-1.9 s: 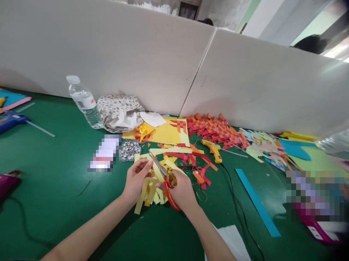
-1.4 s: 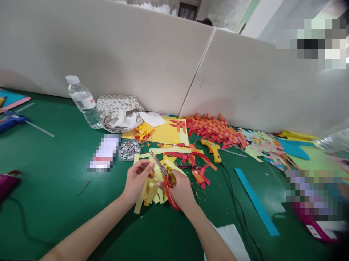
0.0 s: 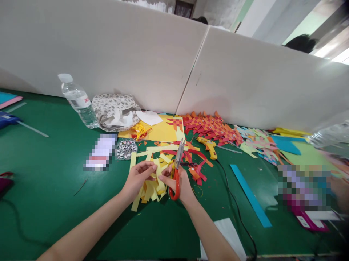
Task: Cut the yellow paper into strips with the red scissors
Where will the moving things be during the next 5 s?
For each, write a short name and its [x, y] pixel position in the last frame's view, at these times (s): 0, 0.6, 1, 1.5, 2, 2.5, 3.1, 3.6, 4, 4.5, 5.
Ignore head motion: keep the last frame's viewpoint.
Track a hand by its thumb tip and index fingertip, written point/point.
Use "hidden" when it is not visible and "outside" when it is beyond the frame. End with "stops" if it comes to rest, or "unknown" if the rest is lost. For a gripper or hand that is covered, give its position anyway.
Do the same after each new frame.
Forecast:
red-handled scissors: [177, 167] [176, 168] [177, 167] [179, 166] [195, 161] [190, 164] [197, 161] [187, 164] [187, 164] [183, 166] [166, 171]
pale yellow paper strip: [159, 175] [158, 174] [159, 172] [159, 168] [163, 159] [161, 164] [166, 167] [166, 165] [166, 169] [161, 166] [140, 150]
left hand: [156, 167]/[155, 166] [154, 164]/[154, 164] [154, 163]/[154, 165] [148, 159]/[149, 160] [145, 156]/[145, 152] [149, 161]/[148, 159] [153, 167]/[153, 167] [157, 169]/[155, 169] [162, 181]/[161, 181] [163, 179]/[160, 180] [149, 160]/[146, 161]
right hand: [159, 177]/[171, 172] [159, 178]/[169, 173] [160, 177]/[170, 172] [162, 175]/[172, 170] [175, 165]/[185, 164] [171, 168]/[181, 166] [178, 164]/[188, 162] [170, 167]/[180, 166] [168, 170]/[178, 168] [166, 172]/[174, 168] [162, 177]/[169, 170]

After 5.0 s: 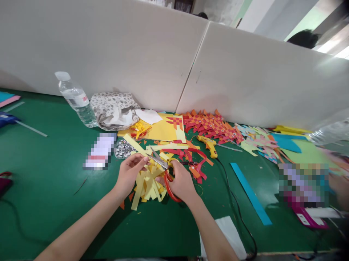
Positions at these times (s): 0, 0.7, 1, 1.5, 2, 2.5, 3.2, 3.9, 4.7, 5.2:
red-handled scissors: [166, 170] [166, 171] [166, 170] [166, 171] [166, 171] [173, 166] [186, 161] [183, 163] [185, 163] [193, 160]
pale yellow paper strip: [139, 149] [141, 149] [142, 149] [142, 150] [142, 149] [145, 152] [160, 179] [157, 185] [157, 186] [166, 176]
left hand: [148, 159]/[146, 160] [150, 161]/[147, 162] [150, 161]/[148, 163] [151, 161]/[149, 163] [151, 161]/[149, 163] [153, 163]/[151, 166] [156, 168]/[161, 168] [162, 176]/[162, 180] [161, 176]/[161, 178] [164, 188]/[163, 183]
right hand: [161, 176]/[169, 169] [160, 177]/[168, 170] [161, 176]/[168, 169] [161, 177]/[171, 175] [159, 176]/[172, 176] [163, 172]/[174, 173] [169, 167]/[177, 167] [166, 169]/[176, 168] [167, 168]/[176, 168] [178, 161]/[186, 163]

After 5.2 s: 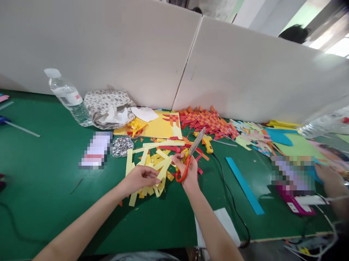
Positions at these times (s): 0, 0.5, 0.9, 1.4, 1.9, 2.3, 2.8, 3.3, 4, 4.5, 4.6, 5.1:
red-handled scissors: [189, 155] [197, 154] [193, 152] [191, 152] [187, 153] [186, 153] [187, 154] [190, 154] [171, 166] [180, 159] stops
pale yellow paper strip: [163, 172] [147, 152] [164, 185] [173, 196] stops
pale yellow paper strip: [164, 144] [164, 144] [164, 144] [167, 144] [166, 146] [167, 145] [167, 142] [162, 163] [158, 163] [160, 177] [160, 177] [160, 172]
left hand: [160, 183]/[160, 179] [146, 160]/[142, 154] [148, 165]/[148, 161] [157, 146]/[156, 145] [156, 148]/[154, 145] [158, 151]/[156, 146] [158, 147]/[158, 149] [153, 168]/[155, 168] [158, 162]/[152, 161] [163, 173]/[153, 170] [162, 172]/[152, 170] [163, 175]/[152, 170]
right hand: [174, 157]/[182, 158] [183, 152]/[190, 155] [179, 153]/[187, 154] [179, 153]/[186, 155] [172, 157]/[182, 157] [171, 157]/[180, 157] [173, 156]/[182, 156] [173, 159]/[180, 159] [158, 177]/[167, 170] [163, 166]/[174, 163] stops

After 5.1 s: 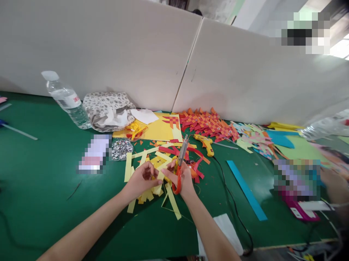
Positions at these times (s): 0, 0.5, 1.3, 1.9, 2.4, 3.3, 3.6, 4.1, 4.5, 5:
red-handled scissors: [179, 165] [189, 159] [188, 160] [184, 162] [188, 160] [170, 168] [162, 171] stops
pale yellow paper strip: [160, 178] [166, 176] [165, 176] [161, 181] [165, 176] [156, 172] stops
left hand: [163, 181]/[152, 175] [164, 187]/[154, 181] [163, 186]/[153, 178] [163, 182]/[151, 177] [165, 191]/[153, 181] [151, 165]/[147, 163] stops
right hand: [161, 172]/[173, 167] [171, 164]/[181, 163] [170, 165]/[180, 163] [166, 168]/[175, 165] [171, 164]/[181, 163] [161, 172]/[169, 168] [156, 176]/[166, 172] [154, 179]/[167, 175] stops

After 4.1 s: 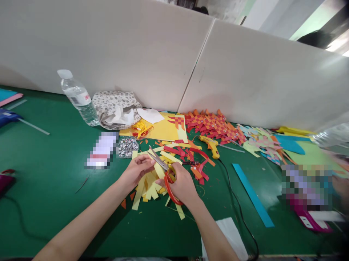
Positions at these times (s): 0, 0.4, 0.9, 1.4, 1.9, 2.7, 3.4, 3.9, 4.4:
left hand: [155, 161]/[151, 160] [155, 161]/[151, 161] [155, 162]/[152, 161] [156, 162]/[152, 162] [156, 163]/[152, 162] [149, 156]/[146, 156] stops

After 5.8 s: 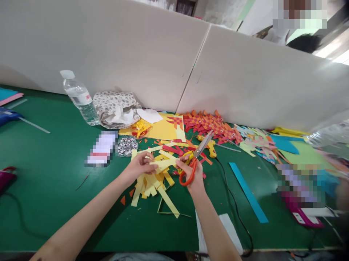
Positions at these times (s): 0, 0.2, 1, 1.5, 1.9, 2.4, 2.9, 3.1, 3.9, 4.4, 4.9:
red-handled scissors: [194, 157] [190, 158] [180, 164] [168, 167] [166, 168] [165, 169] [173, 165] [177, 165] [166, 168] stops
pale yellow paper strip: [164, 165] [161, 158] [157, 157] [148, 148] [146, 147] [146, 147] [156, 155] [159, 159] [145, 149] stops
left hand: [157, 165]/[153, 160] [150, 154]/[145, 151] [162, 166]/[159, 167] [153, 156]/[151, 157] [153, 156]/[150, 158] [153, 156]/[152, 157] [160, 164]/[156, 165] [162, 167]/[158, 168] [151, 155]/[147, 157] stops
right hand: [177, 161]/[185, 161] [173, 165]/[181, 162] [163, 170]/[173, 167] [163, 172]/[171, 169] [161, 174]/[170, 171] [159, 174]/[172, 174] [162, 171]/[170, 170] [163, 169]/[173, 169] [161, 175]/[170, 173] [159, 175]/[171, 174] [160, 175]/[169, 171]

